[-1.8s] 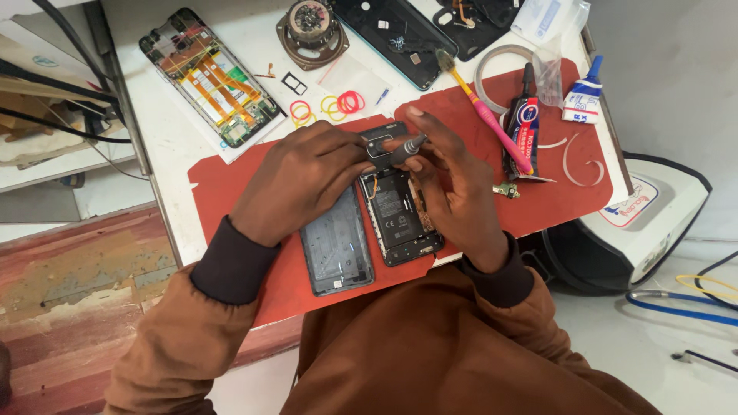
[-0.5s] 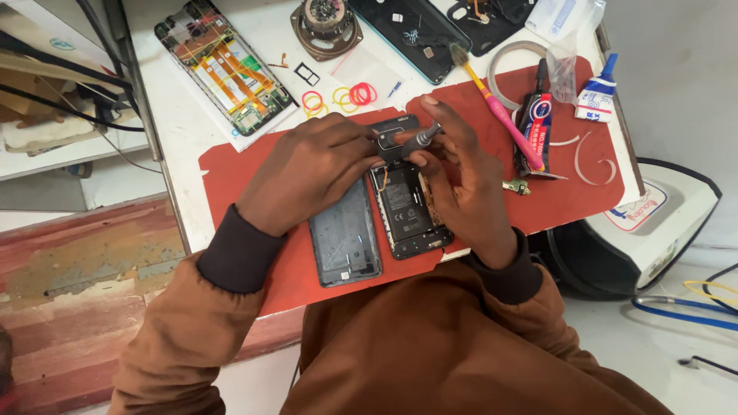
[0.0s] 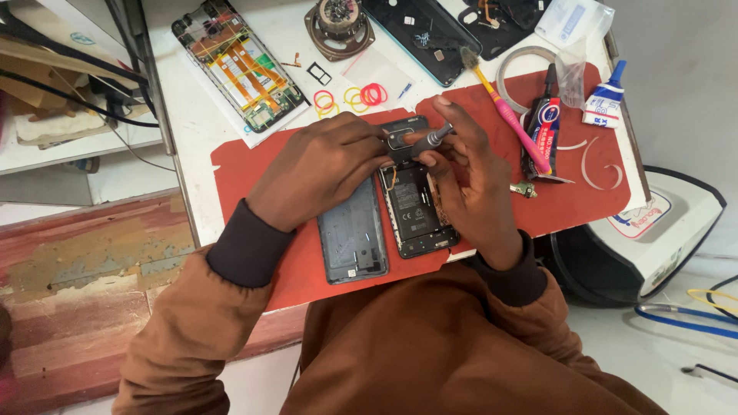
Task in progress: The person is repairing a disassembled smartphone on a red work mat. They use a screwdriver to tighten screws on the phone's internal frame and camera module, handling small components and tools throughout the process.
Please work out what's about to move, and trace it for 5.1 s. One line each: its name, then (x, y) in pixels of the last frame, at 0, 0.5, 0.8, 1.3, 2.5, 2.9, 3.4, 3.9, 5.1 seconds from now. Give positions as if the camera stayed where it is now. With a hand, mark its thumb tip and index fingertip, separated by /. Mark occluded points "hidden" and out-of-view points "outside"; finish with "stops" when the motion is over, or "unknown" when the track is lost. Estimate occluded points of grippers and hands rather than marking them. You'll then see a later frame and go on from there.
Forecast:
silver precision screwdriver: (427, 142) (426, 146) (426, 147) (431, 144) (358, 193) (350, 200) (354, 218) (408, 172) (432, 161)
left hand: (384, 164)/(379, 150) (380, 165)/(380, 151) (382, 168)/(380, 153) (373, 154)/(369, 141) (297, 217)/(320, 197) (296, 217)/(319, 195) (300, 218)/(320, 195) (375, 235)/(353, 191) (380, 199)/(382, 187)
right hand: (423, 153)/(443, 99) (426, 157)/(446, 106) (424, 159)/(442, 106) (425, 156)/(454, 100) (359, 205)/(369, 135) (350, 217)/(357, 148) (356, 230)/(358, 162) (402, 189)/(445, 112) (427, 172)/(476, 107)

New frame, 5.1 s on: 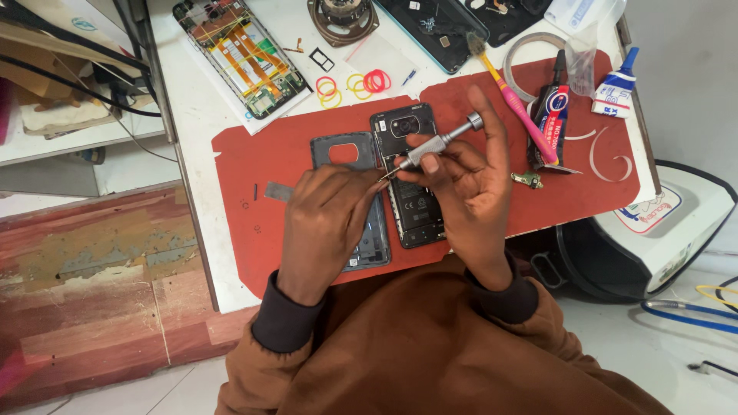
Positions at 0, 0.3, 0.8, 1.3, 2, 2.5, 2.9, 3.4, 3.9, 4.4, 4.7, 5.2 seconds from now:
silver precision screwdriver: (431, 148) (461, 132) (451, 111) (428, 122) (426, 122) (407, 132) (392, 141) (390, 140) (387, 146) (393, 135) (398, 138) (405, 144)
left hand: (379, 186)/(380, 174) (376, 187)/(377, 175) (379, 199)/(385, 186) (374, 196)/(382, 184) (339, 175)/(349, 165) (345, 177)/(353, 169) (347, 179)/(353, 170) (357, 180)/(354, 172) stops
right hand: (426, 158)/(477, 92) (458, 143)/(505, 74) (448, 120)/(486, 60) (418, 137)/(461, 65) (409, 140)/(461, 69) (397, 150)/(425, 82) (406, 147)/(385, 105) (415, 148)/(374, 115) (409, 146)/(375, 112) (401, 150)/(387, 102) (398, 150)/(404, 89) (399, 158)/(443, 83)

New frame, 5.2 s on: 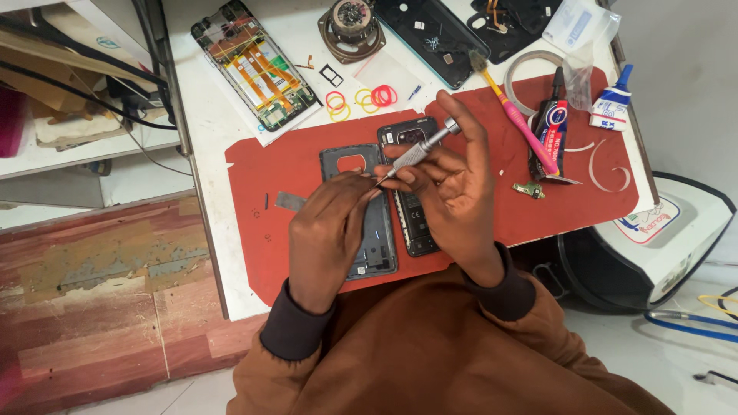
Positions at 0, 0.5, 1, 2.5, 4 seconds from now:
silver precision screwdriver: (415, 154) (454, 131) (427, 88) (385, 109) (391, 107)
right hand: (409, 167)/(451, 98) (454, 146)/(510, 77) (413, 101)/(456, 32) (398, 111)/(365, 77) (397, 116)/(379, 70)

